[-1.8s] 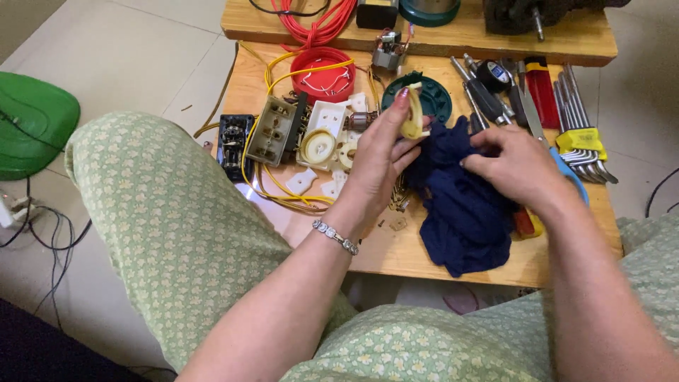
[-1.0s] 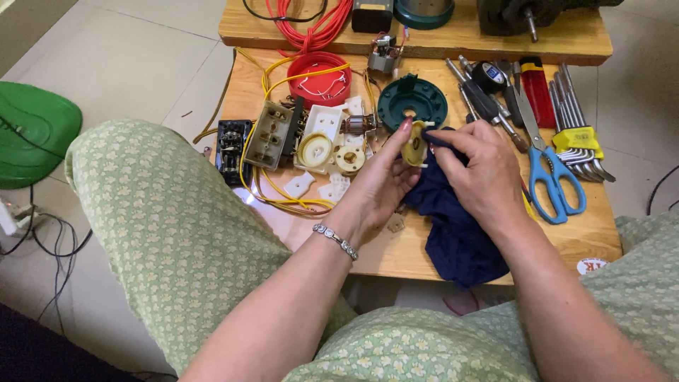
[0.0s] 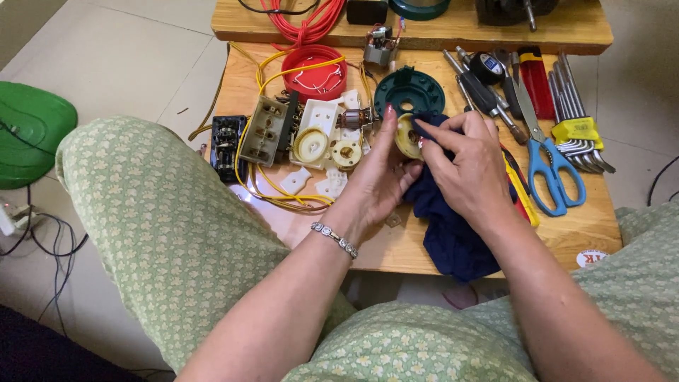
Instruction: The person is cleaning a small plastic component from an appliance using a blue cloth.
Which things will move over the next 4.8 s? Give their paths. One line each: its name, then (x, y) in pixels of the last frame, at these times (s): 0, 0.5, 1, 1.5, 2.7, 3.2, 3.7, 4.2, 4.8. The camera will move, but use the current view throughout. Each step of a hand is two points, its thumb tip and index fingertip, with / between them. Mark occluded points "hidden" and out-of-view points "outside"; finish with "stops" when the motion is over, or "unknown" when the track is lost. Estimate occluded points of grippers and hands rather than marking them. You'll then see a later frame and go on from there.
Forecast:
round cream plastic component: (408, 136) (404, 137) (408, 146) (401, 145) (409, 126) (400, 118) (405, 135) stops
dark blue cloth: (448, 215) (446, 215) (446, 214) (445, 216) (462, 203) (459, 206) (447, 205) (445, 212) (444, 212)
left hand: (389, 106)/(411, 123) (383, 105)/(412, 115) (391, 104)/(411, 127) (379, 103)/(417, 125) (398, 114)/(418, 113) (372, 98)/(417, 105) (397, 114)/(407, 124) (403, 111)/(415, 144) (397, 105)/(420, 130)
right hand: (425, 142)/(415, 120) (419, 144)/(411, 121) (421, 138)/(415, 120) (416, 144)/(407, 125) (480, 144)/(452, 139) (452, 170)/(462, 155) (426, 144)/(429, 132) (427, 138)/(435, 129) (425, 132)/(432, 126)

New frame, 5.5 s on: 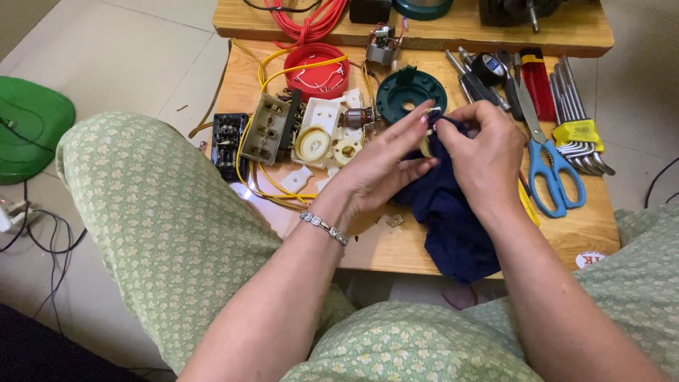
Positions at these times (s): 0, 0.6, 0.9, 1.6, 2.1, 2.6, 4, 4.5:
round cream plastic component: (426, 136) (422, 136) (418, 136) (414, 132) (414, 128) (394, 116) (428, 129) (426, 130)
dark blue cloth: (450, 206) (448, 208) (448, 209) (448, 207) (449, 206) (462, 198) (455, 200) (453, 203)
left hand: (426, 118)/(429, 102) (420, 126)/(427, 129) (413, 118)/(420, 116) (409, 106)/(417, 131) (405, 104)/(415, 131) (377, 93)/(403, 99) (431, 122)/(425, 107) (428, 123)/(423, 108)
right hand: (441, 128)/(452, 124) (435, 122)/(446, 114) (429, 124)/(440, 119) (427, 122)/(435, 119) (424, 123)/(432, 117) (492, 138)/(474, 135) (449, 116)/(441, 118) (433, 129)/(435, 122)

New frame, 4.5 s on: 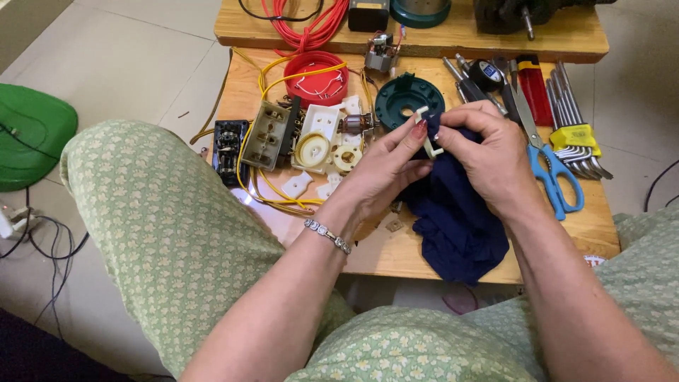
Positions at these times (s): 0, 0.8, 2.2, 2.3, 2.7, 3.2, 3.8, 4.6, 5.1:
round cream plastic component: (426, 134) (421, 134) (417, 136) (420, 141) (416, 131) (410, 121) (417, 140) (410, 128) (418, 121)
left hand: (429, 127)/(424, 112) (408, 118)/(425, 121) (418, 124)/(419, 119) (421, 125)/(424, 126) (413, 118)/(414, 114) (403, 108)/(403, 95) (420, 121)/(420, 104) (408, 112)/(412, 94) (417, 117)/(414, 91)
right hand: (434, 133)/(436, 126) (444, 130)/(441, 120) (437, 137)/(445, 137) (434, 129)/(444, 128) (430, 130)/(445, 133) (441, 131)/(449, 135) (434, 129)/(450, 128) (442, 116)/(448, 118) (428, 137)/(427, 140)

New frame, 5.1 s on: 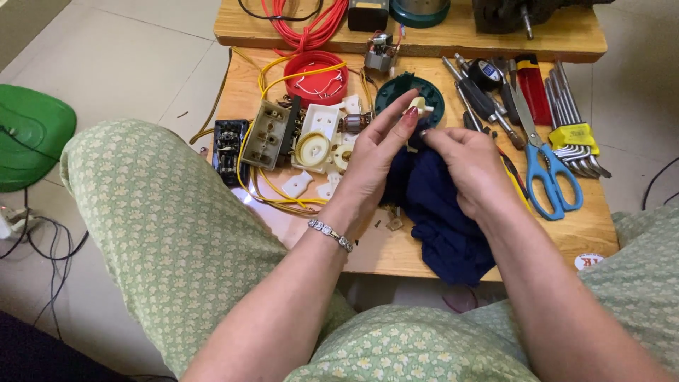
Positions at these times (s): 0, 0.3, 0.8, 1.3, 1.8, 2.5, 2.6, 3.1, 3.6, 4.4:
round cream plastic component: (416, 119) (422, 119) (429, 122) (416, 134) (426, 130) (410, 128) (409, 126) (407, 126) (406, 120) (409, 116)
left hand: (415, 115)/(412, 89) (415, 115)/(419, 96) (420, 115)/(422, 89) (418, 122)/(421, 118) (428, 133)/(410, 104) (408, 120)/(407, 104) (411, 120)/(408, 98) (398, 119)/(403, 98) (395, 113)/(401, 93) (392, 107)/(401, 86)
right hand: (426, 135)/(425, 138) (439, 131)/(434, 131) (443, 138)/(437, 140) (442, 128)/(445, 119) (424, 139)/(442, 130) (431, 138)/(436, 118) (427, 141)/(429, 121) (413, 153)/(411, 137) (418, 151)/(417, 133) (417, 150)/(409, 134)

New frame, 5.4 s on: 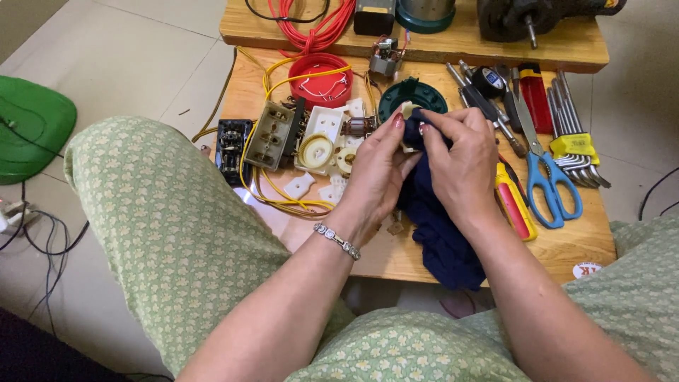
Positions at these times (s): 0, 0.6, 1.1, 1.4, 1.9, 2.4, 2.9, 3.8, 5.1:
round cream plastic component: (408, 124) (410, 128) (407, 124) (405, 116) (412, 117) (418, 115) (407, 120) (420, 133) (429, 150)
dark blue cloth: (435, 214) (437, 213) (435, 210) (430, 215) (429, 217) (431, 212) (437, 215) (439, 210) (459, 198)
left hand: (400, 119)/(404, 103) (397, 119)/(404, 109) (394, 117)/(400, 106) (389, 106)/(393, 93) (394, 107)/(400, 92) (387, 111)/(403, 107) (390, 97)/(402, 89) (404, 118)/(413, 98) (448, 152)/(447, 142)
right hand: (424, 129)/(419, 112) (434, 131)/(428, 115) (430, 137)/(425, 119) (416, 149)/(415, 137) (413, 149)/(410, 139) (419, 138)/(412, 124) (429, 138)/(409, 136) (433, 137)/(429, 135) (489, 119)/(482, 116)

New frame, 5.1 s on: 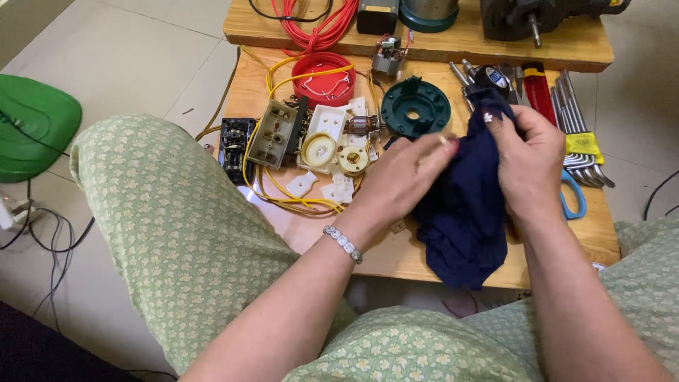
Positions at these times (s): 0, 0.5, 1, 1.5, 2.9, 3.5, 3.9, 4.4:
round cream plastic component: (433, 149) (392, 138) (396, 143) (396, 146) (391, 127) (407, 132) (400, 132) (391, 132)
dark blue cloth: (463, 196) (432, 221) (433, 227) (439, 241) (427, 227) (438, 191) (427, 202) (437, 194)
left hand: (452, 150)/(450, 140) (372, 117)/(405, 105) (371, 121)/(404, 111) (369, 119)/(403, 112) (353, 97)/(404, 100) (394, 105)/(409, 89) (386, 108)/(409, 90) (368, 108)/(392, 85)
right hand: (493, 117)/(486, 114) (417, 152)/(409, 129) (425, 146)/(408, 120) (412, 153)/(392, 125) (401, 152)/(383, 133) (464, 125)/(470, 91) (431, 137)/(415, 109) (466, 136)/(461, 110)

